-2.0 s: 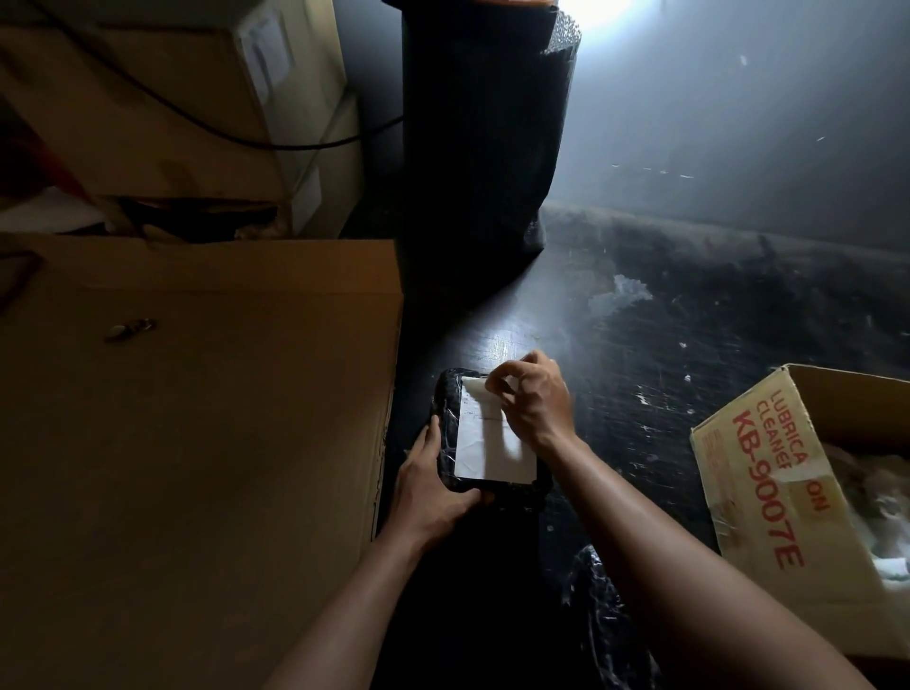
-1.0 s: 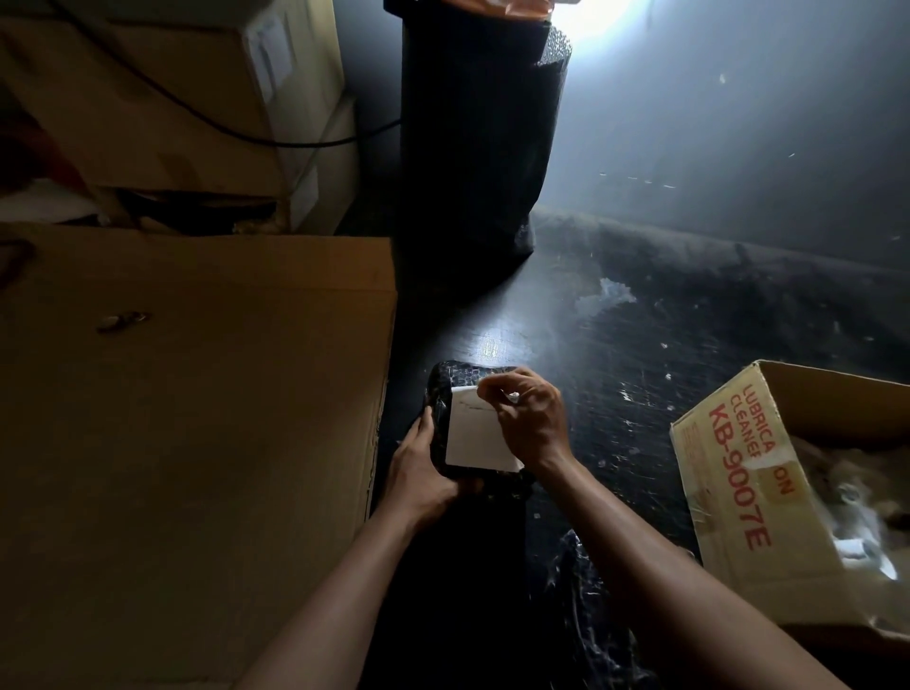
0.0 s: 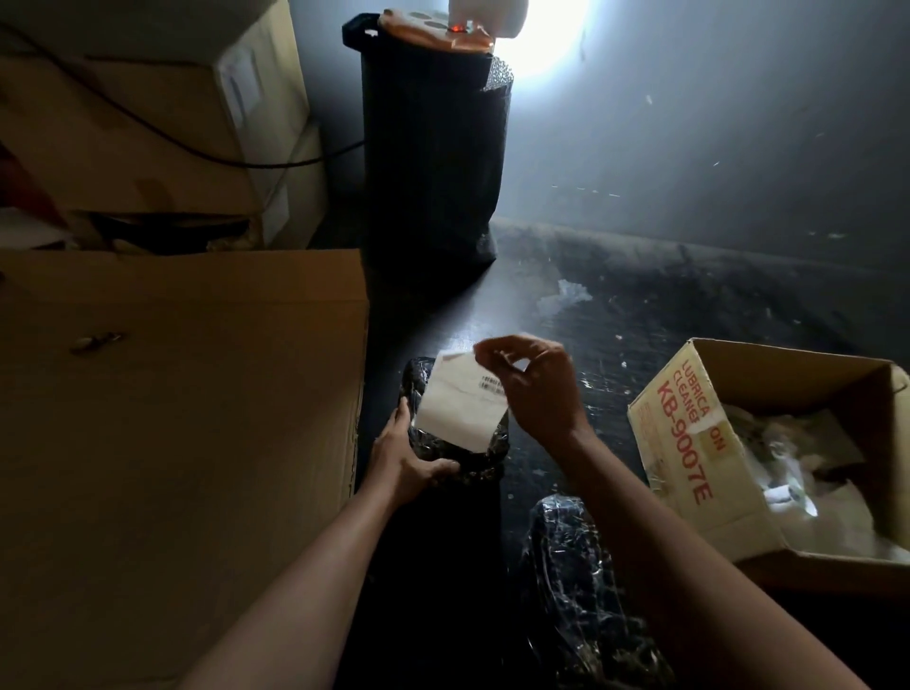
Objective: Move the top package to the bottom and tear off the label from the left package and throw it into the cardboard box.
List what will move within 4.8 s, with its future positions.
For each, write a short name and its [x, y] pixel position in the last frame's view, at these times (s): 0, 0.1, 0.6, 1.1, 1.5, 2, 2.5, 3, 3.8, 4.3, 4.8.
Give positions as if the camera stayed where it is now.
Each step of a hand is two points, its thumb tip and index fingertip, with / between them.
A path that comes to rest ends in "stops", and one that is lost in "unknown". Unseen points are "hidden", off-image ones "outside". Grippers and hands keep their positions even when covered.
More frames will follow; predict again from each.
white shipping label: [462, 401] [461, 381] [508, 400] [726, 477] [889, 515] [876, 473] [864, 493] [843, 480] [840, 489] [824, 487] [824, 487]
left hand: [467, 464]/[402, 398] [467, 466]/[409, 415] [432, 425]/[411, 394] [615, 423]/[595, 357] [791, 473]/[757, 424] [798, 490]/[771, 448] [760, 483]/[738, 429] [768, 469]/[743, 422] [763, 450]/[712, 418] [599, 448]/[555, 409] [449, 450]/[416, 420]
right hand: [481, 355]/[476, 345] [488, 331]/[479, 317] [545, 358]/[539, 333] [777, 447]/[761, 447] outside outside outside outside [898, 465]/[900, 457] [668, 452]/[685, 435] [498, 452]/[529, 438]

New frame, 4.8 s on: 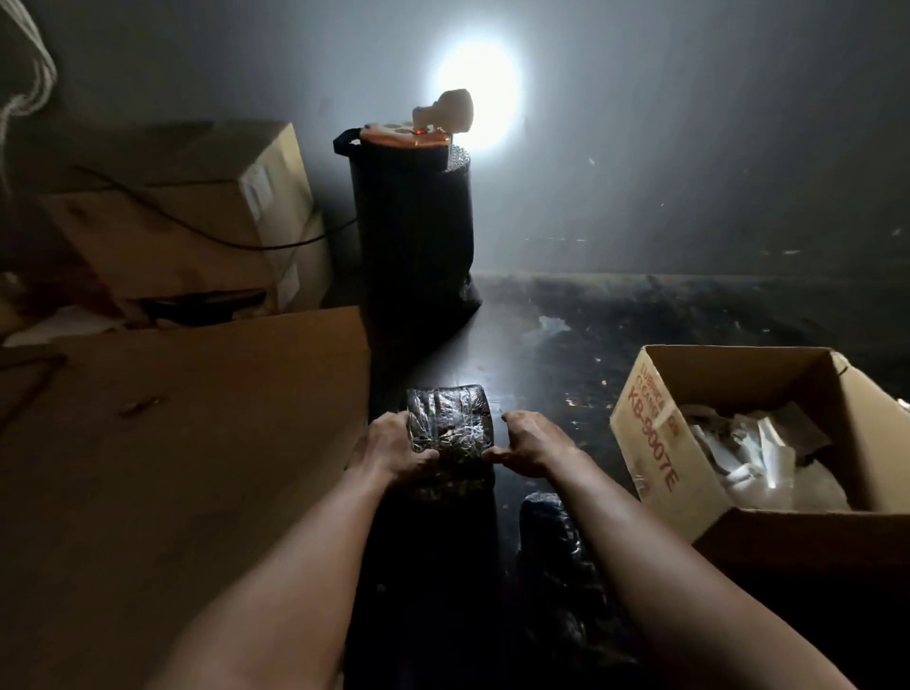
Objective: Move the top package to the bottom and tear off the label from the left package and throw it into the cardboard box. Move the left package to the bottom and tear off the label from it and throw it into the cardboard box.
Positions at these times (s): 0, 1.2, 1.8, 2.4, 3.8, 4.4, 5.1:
black plastic-wrapped package: [449, 427] [428, 480] [443, 589] [438, 596] stops
white shipping label: hidden [433, 457] [433, 457] [433, 457] [441, 428] stops
black plastic-wrapped package: hidden [414, 497] [414, 497] [414, 497] [427, 384] stops
left hand: [440, 454]/[412, 433] [417, 549]/[367, 477] [435, 685]/[381, 583] [414, 541]/[389, 504] [446, 488]/[401, 429] stops
right hand: [482, 451]/[510, 440] [438, 541]/[484, 464] [459, 671]/[504, 569] [464, 538]/[479, 522] [465, 416]/[461, 414] [460, 411]/[461, 406] [450, 415]/[446, 416]

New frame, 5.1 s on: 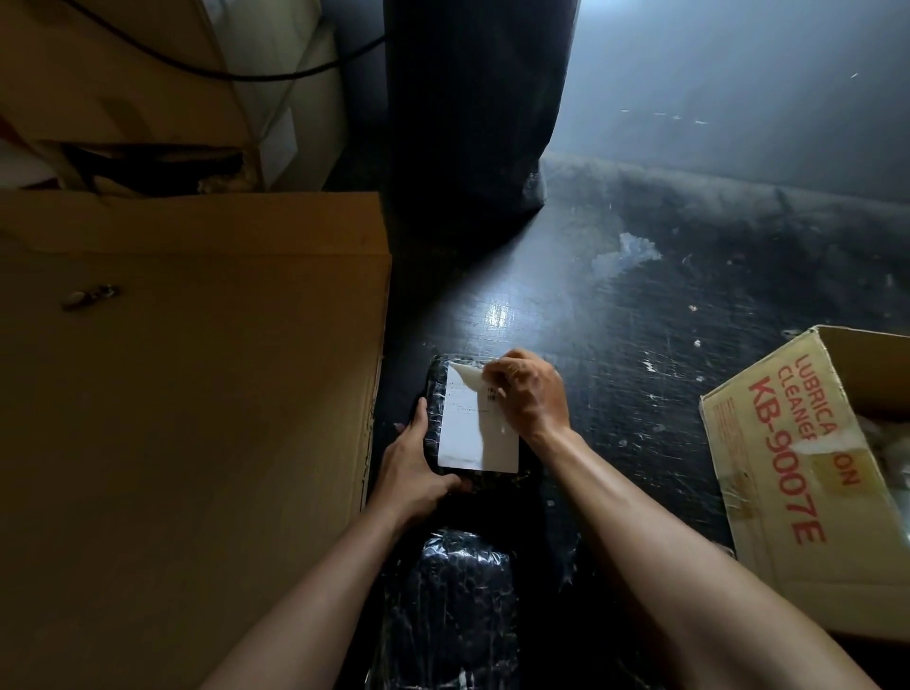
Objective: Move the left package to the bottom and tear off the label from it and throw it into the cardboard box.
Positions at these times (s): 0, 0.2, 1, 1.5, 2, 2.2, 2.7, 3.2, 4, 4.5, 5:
white shipping label: [478, 420] [476, 424] [477, 431] [476, 439] [474, 448] [475, 447] [477, 438] [476, 445] [475, 462] [479, 469] [486, 477]
left hand: [467, 479]/[416, 394] [462, 481]/[416, 397] [467, 481]/[418, 395] [475, 481]/[419, 397] [482, 483]/[420, 394] stops
right hand: [489, 377]/[484, 378] [489, 383]/[484, 384] [486, 384]/[485, 384] [493, 388]/[491, 387] [488, 401]/[489, 398] [488, 399]/[488, 399] [479, 385]/[482, 369] [469, 397]/[472, 391] [478, 414]/[482, 408] [481, 413]/[484, 408] [490, 415]/[494, 411]

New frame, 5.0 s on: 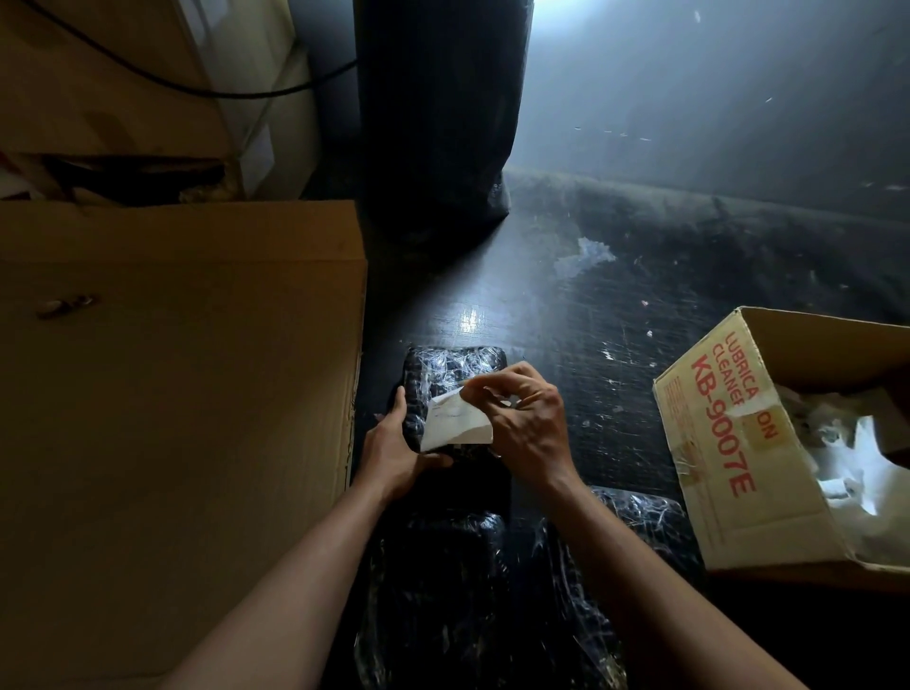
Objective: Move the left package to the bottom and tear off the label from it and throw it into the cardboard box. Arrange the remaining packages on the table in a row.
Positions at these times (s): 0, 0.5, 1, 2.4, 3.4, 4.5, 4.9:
white shipping label: [456, 421] [455, 393] [472, 392] [859, 439] [853, 481] [896, 491] [896, 491]
left hand: [458, 460]/[399, 385] [460, 465]/[401, 379] [414, 408]/[393, 357] [866, 485]/[826, 437] [832, 476]/[796, 433] [473, 448]/[434, 401] [445, 447]/[398, 386]
right hand: [462, 389]/[465, 385] [481, 356]/[473, 345] [516, 387]/[509, 352] outside outside [529, 457]/[554, 436] [490, 469]/[508, 406]

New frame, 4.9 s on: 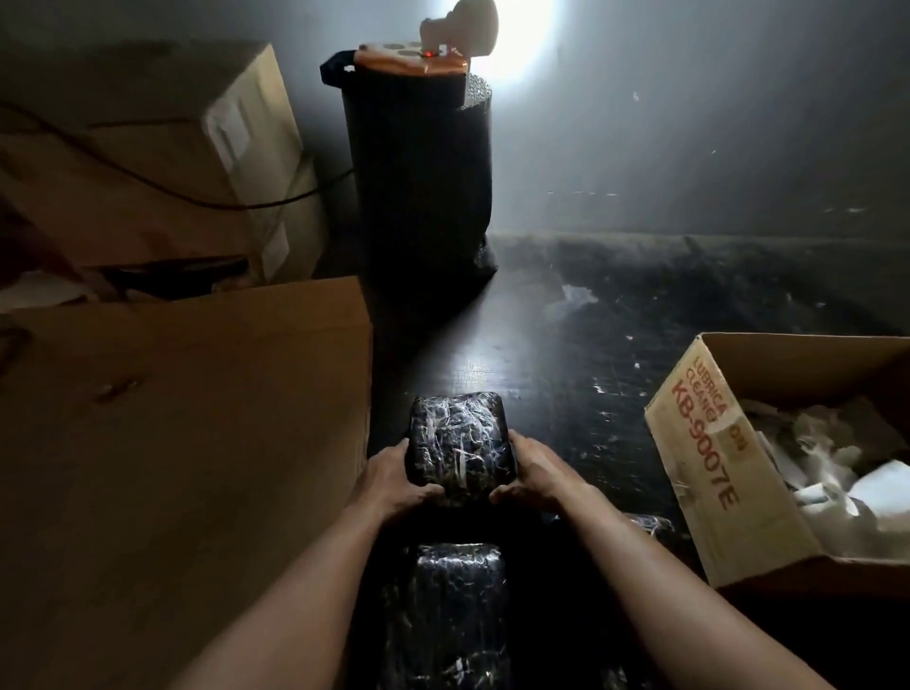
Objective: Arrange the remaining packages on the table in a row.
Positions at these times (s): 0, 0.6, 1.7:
black plastic-wrapped package: [459, 447] [455, 441] [450, 595]
left hand: [447, 486]/[402, 434] [449, 490]/[397, 426] outside/[386, 595]
right hand: [490, 503]/[504, 444] [484, 489]/[512, 413] outside/[530, 595]

